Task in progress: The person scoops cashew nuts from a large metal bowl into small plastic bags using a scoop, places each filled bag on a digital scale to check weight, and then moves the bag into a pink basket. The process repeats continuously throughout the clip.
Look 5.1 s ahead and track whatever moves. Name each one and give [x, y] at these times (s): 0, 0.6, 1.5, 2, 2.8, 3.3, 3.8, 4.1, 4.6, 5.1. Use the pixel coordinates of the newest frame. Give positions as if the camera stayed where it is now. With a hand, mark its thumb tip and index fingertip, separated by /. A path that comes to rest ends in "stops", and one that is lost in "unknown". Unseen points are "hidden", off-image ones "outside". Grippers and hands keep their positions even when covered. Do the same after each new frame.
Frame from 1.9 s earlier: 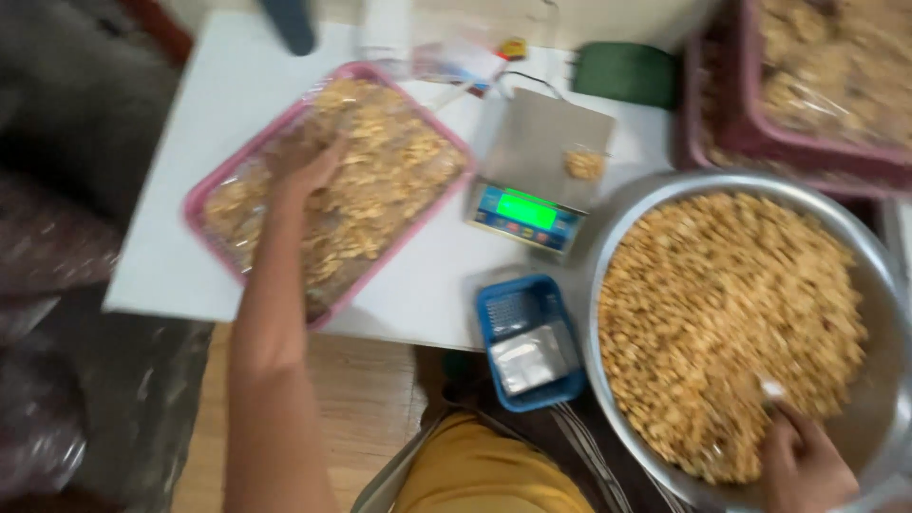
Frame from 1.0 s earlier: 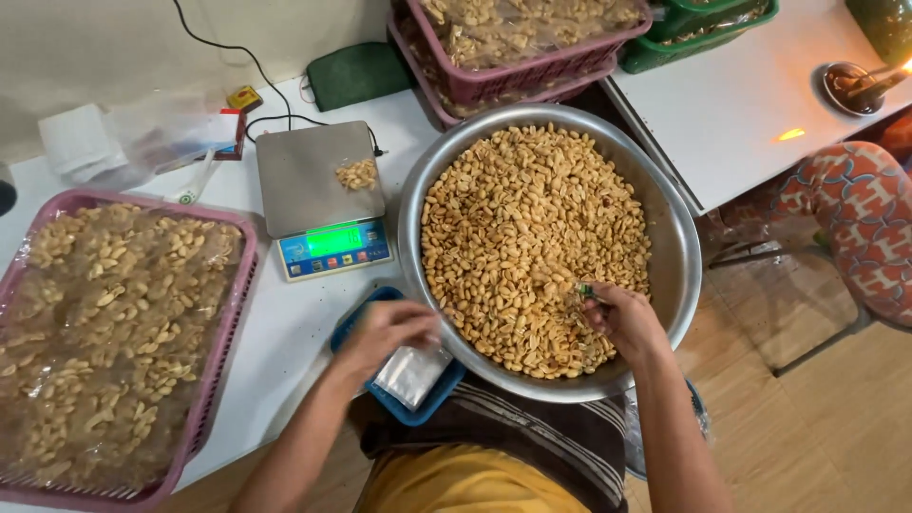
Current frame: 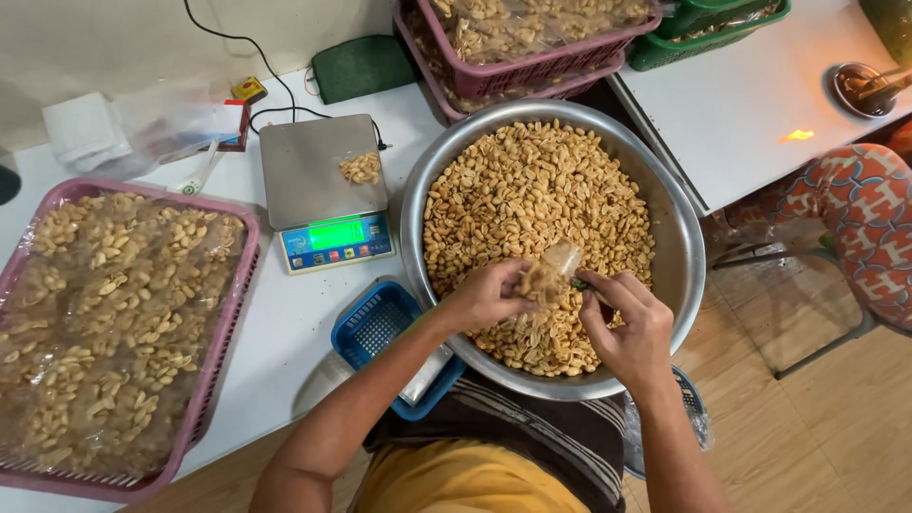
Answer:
small clear scoop with green handle: [564, 262] [576, 273] [565, 273] [575, 258] [580, 276] [574, 289] [589, 294] [591, 294] [640, 243] [575, 300]
small plastic bag of nuts: [361, 168] [394, 202] [467, 277] [538, 285] [360, 167] stops
small plastic bag of nuts: [540, 284] [380, 164] [294, 168] [294, 168] [284, 169] [418, 256] [512, 347] [77, 170] hidden hidden
left hand: [535, 308]/[539, 277] [385, 159]/[391, 154] [477, 300]/[473, 251] [530, 312]/[540, 268] [293, 196]/[296, 176] [431, 246]/[434, 240] [512, 292]/[529, 314] [147, 171]/[161, 162] [367, 313]/[356, 302] [400, 348]/[391, 347]
right hand: [589, 291]/[579, 280] [601, 295]/[592, 285] [596, 282]/[584, 278] [614, 280]/[600, 265] [611, 293]/[601, 283] [605, 304]/[590, 292] [610, 301]/[603, 291] [622, 302]/[618, 292] [647, 260]/[645, 265] [596, 299]/[586, 303]

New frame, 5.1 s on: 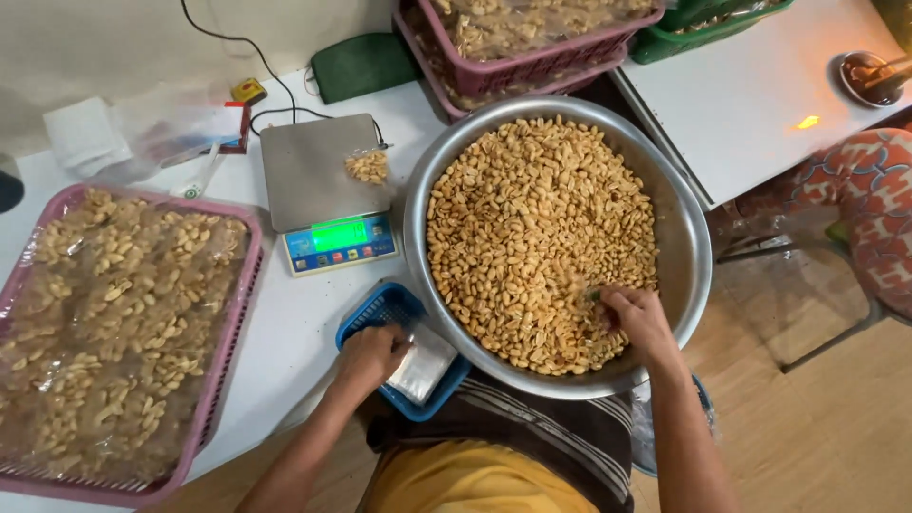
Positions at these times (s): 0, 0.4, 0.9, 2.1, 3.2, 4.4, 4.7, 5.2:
small clear scoop with green handle: [584, 295] [569, 285] [554, 258] [600, 284] [605, 274] [574, 263] [574, 261] [601, 267]
small plastic bag of nuts: hidden [416, 313] [529, 281] [318, 159] [310, 163] stops
small plastic bag of nuts: hidden hidden hidden hidden hidden [527, 295] [550, 282] [467, 220]
left hand: [408, 346]/[400, 345] [421, 301]/[426, 294] [526, 292]/[523, 281] [342, 179]/[345, 165] [141, 329]/[79, 334] [533, 296]/[528, 281] [553, 304]/[556, 278] [485, 218]/[486, 216]
right hand: [606, 294]/[595, 298] [592, 285]/[583, 291] [580, 282]/[570, 272] [630, 295]/[619, 295] [628, 277]/[633, 288] [611, 279]/[598, 265] [602, 289]/[593, 275] [620, 287]/[618, 271]

